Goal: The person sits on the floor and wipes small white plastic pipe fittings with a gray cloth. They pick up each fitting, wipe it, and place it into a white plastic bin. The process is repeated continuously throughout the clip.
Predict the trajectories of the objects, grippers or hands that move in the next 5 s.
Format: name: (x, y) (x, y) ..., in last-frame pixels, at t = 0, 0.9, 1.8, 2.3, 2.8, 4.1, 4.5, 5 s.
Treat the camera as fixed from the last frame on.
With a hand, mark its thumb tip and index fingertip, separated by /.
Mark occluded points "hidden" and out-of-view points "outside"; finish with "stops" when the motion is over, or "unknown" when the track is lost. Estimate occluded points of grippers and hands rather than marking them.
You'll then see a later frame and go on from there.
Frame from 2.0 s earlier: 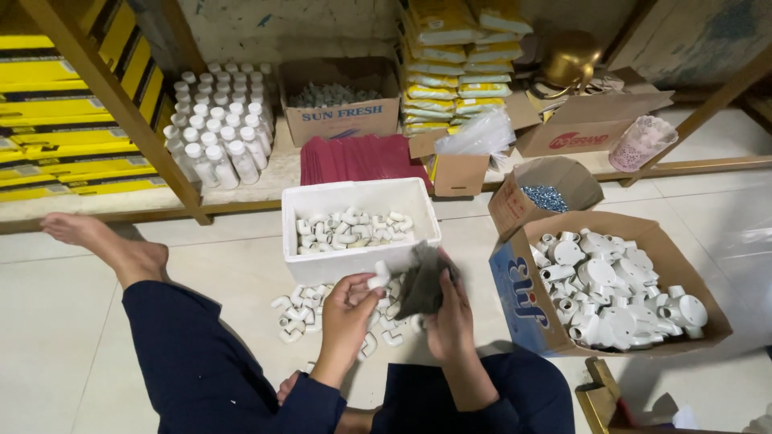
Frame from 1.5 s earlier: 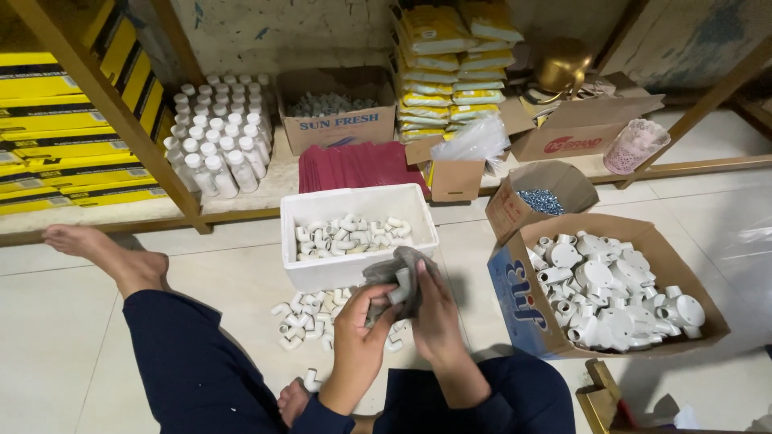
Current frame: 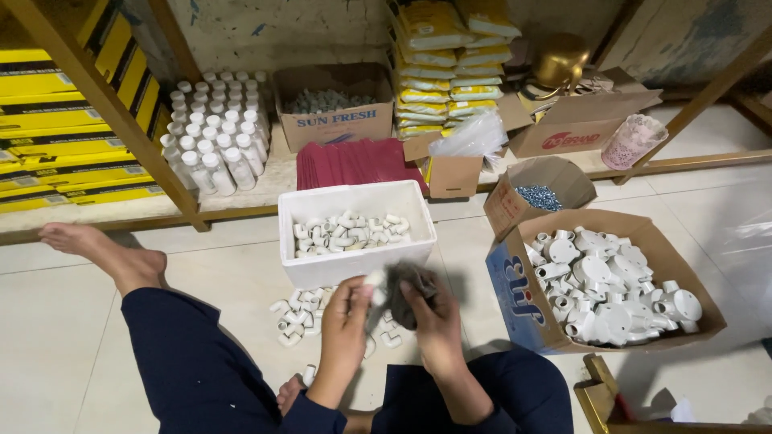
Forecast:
gray cloth: (408, 293) (425, 307) (396, 283) (404, 341) (405, 334) (396, 304) (426, 311) (433, 318)
small white elbow pipe fitting: (309, 375) hidden (377, 294) (393, 309) (387, 305) hidden (382, 264) hidden
left hand: (367, 288)/(373, 285) (316, 348)/(314, 354) (381, 304)/(375, 286) (398, 318)/(395, 296) (391, 315)/(388, 295) (392, 319)/(399, 317) (375, 271)/(380, 266) (368, 326)/(368, 332)
right hand: (398, 287)/(398, 278) (432, 295)/(428, 286) (418, 295)/(399, 279) (412, 310)/(400, 292) (405, 307)/(394, 294) (406, 302)/(393, 293) (439, 275)/(409, 273) (448, 297)/(435, 299)

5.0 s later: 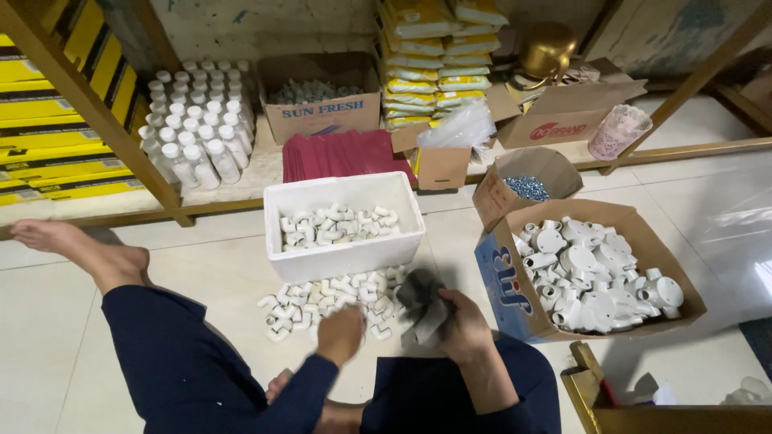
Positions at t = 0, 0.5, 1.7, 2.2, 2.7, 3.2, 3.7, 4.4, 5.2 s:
gray cloth: (422, 309) (414, 311) (394, 322) (396, 324) (376, 302) (379, 306) (416, 306) (420, 313) (383, 294)
small white elbow pipe fitting: hidden hidden (371, 301) (386, 313) (362, 314) (364, 308) (353, 245) hidden hidden
small white elbow pipe fitting: hidden hidden hidden hidden hidden hidden (346, 345) (360, 328) (375, 310)
left hand: (357, 318)/(357, 325) (354, 352)/(348, 340) (385, 310)/(375, 306) (394, 322)/(393, 316) (360, 304)/(366, 291) (370, 306)/(370, 300) (341, 240)/(345, 237) (347, 346)/(351, 339) (380, 320)/(376, 300)
right hand: (436, 288)/(423, 290) (432, 292)/(417, 288) (392, 296)/(386, 290) (397, 285)/(392, 299) (375, 321)/(372, 309) (379, 313)/(376, 293) (427, 284)/(429, 276) (440, 301)/(431, 297) (393, 292)/(383, 277)

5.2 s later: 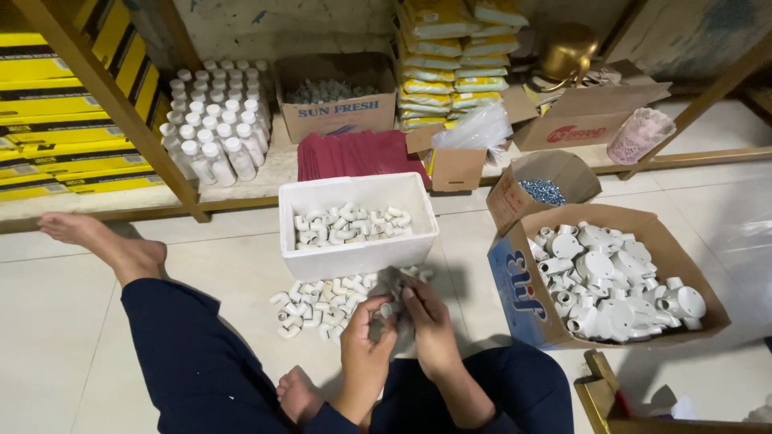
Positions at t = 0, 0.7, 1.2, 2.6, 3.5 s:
gray cloth: (396, 295) (396, 331) (392, 317) (392, 357) (407, 336)
small white elbow pipe fitting: (387, 311) (382, 292) (377, 304) (388, 328) (394, 319)
left hand: (392, 322)/(389, 301) (382, 309)/(379, 297) (368, 319)/(372, 305) (387, 317)/(380, 318) (396, 328)/(389, 313)
right hand: (405, 294)/(396, 279) (415, 300)/(401, 295) (392, 318)/(402, 294) (404, 310)/(379, 301) (419, 308)/(399, 287)

